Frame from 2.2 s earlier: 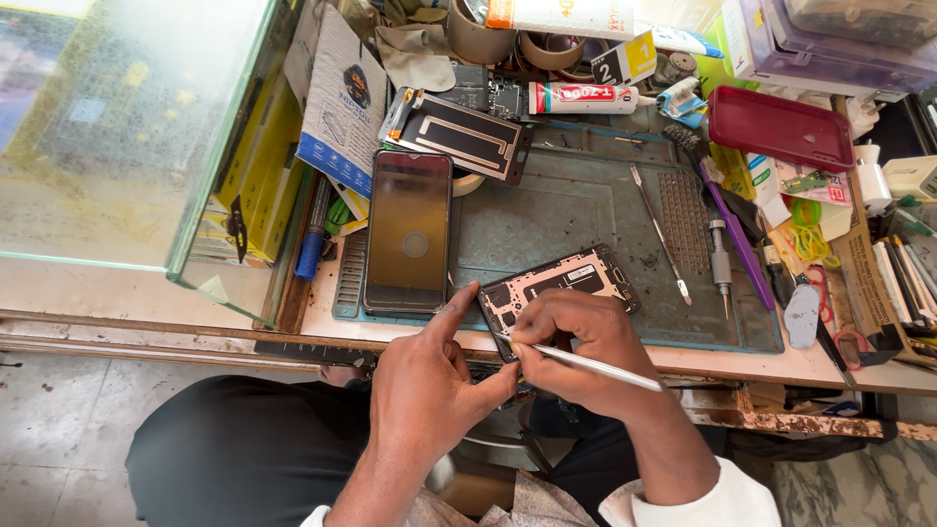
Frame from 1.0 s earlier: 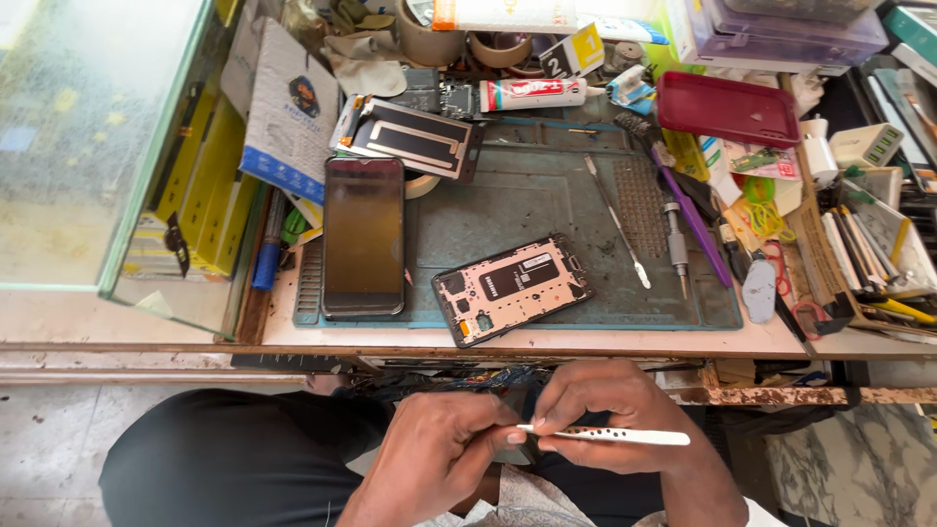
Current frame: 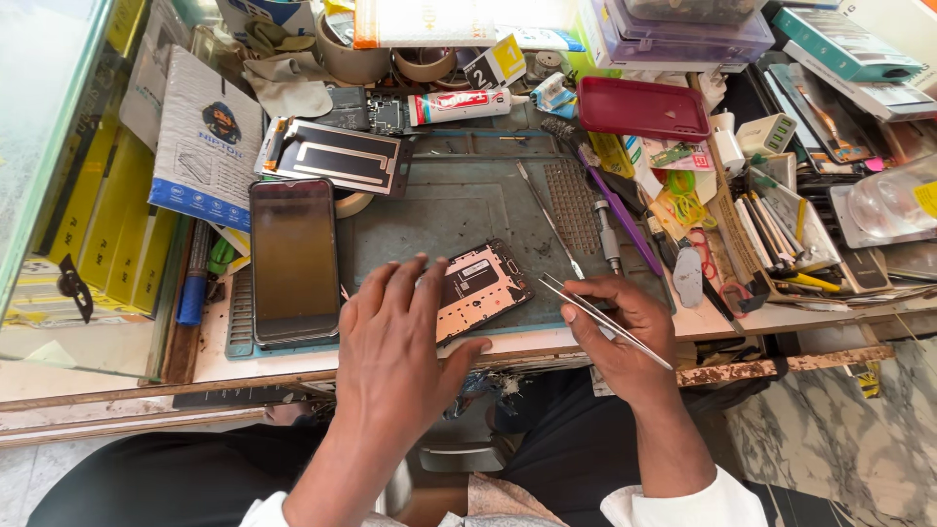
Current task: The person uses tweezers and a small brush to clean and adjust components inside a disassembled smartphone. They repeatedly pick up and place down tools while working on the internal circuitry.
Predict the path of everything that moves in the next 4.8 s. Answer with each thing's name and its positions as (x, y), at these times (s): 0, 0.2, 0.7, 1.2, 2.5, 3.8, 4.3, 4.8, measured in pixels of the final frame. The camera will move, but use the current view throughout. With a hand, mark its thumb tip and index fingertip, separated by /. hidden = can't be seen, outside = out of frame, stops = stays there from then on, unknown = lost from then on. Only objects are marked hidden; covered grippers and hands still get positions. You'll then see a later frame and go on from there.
disassembled smartphone frame: (455, 297) (459, 296) (380, 256) (368, 300) (434, 338) (460, 343) stops
silver tweezers: (605, 322) (605, 323) (607, 331) (480, 314) (512, 289) (577, 316) (565, 322) (559, 337)
left hand: (480, 344)/(435, 260) (476, 343)/(433, 243) (409, 319)/(340, 225) (396, 356)/(332, 267) (444, 396)/(400, 296) (481, 393)/(425, 302) (474, 399)/(423, 303) (474, 397)/(425, 301)
right hand: (567, 314)/(571, 290) (567, 315)/(570, 292) (561, 316)/(550, 288) (436, 363)/(468, 278) (500, 322)/(500, 260) (534, 309)/(537, 292) (522, 316)/(525, 301) (518, 320)/(525, 310)

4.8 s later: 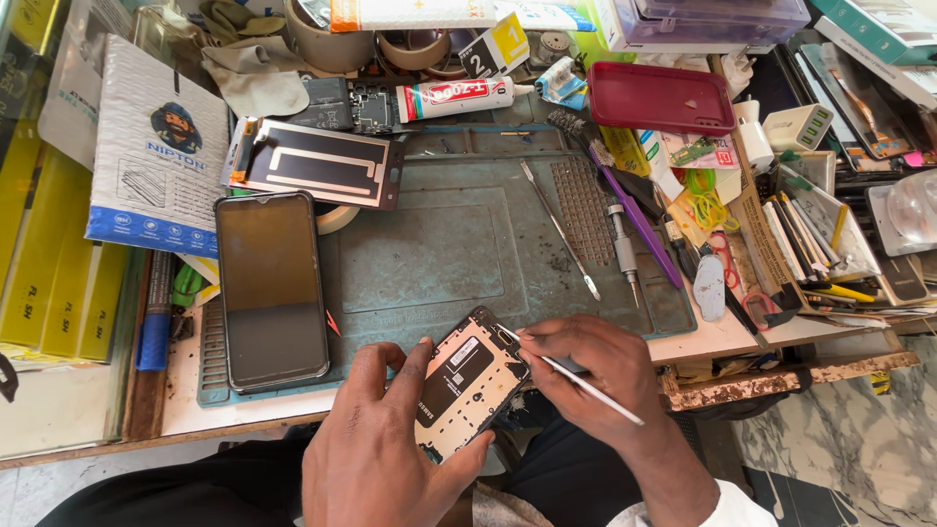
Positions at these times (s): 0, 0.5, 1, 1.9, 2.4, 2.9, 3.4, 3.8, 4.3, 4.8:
silver tweezers: (572, 376) (575, 370) (567, 374) (598, 355) (641, 353) (581, 350) (567, 363) (566, 359) (563, 355) (549, 360)
right hand: (526, 356)/(534, 346) (528, 358)/(531, 341) (524, 357)/(530, 346) (572, 338)/(566, 318) (596, 335)/(592, 311) (533, 337)/(539, 326) (522, 344)/(530, 335) (518, 343)/(527, 334) (514, 339)/(521, 330) (505, 343)/(517, 338)

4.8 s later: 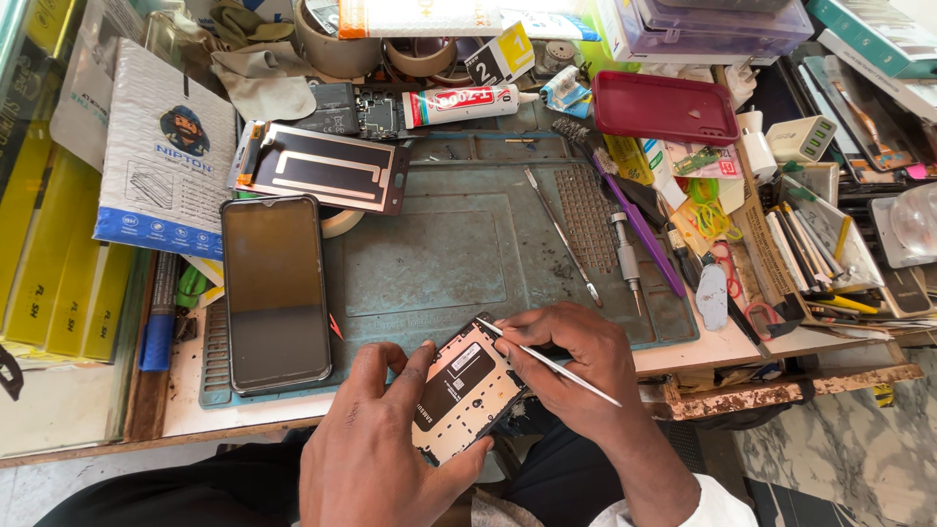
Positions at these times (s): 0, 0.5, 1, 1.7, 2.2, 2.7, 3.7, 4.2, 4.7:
silver tweezers: (549, 363) (556, 355) (561, 358) (555, 353) (552, 353) (554, 354) (557, 352) stops

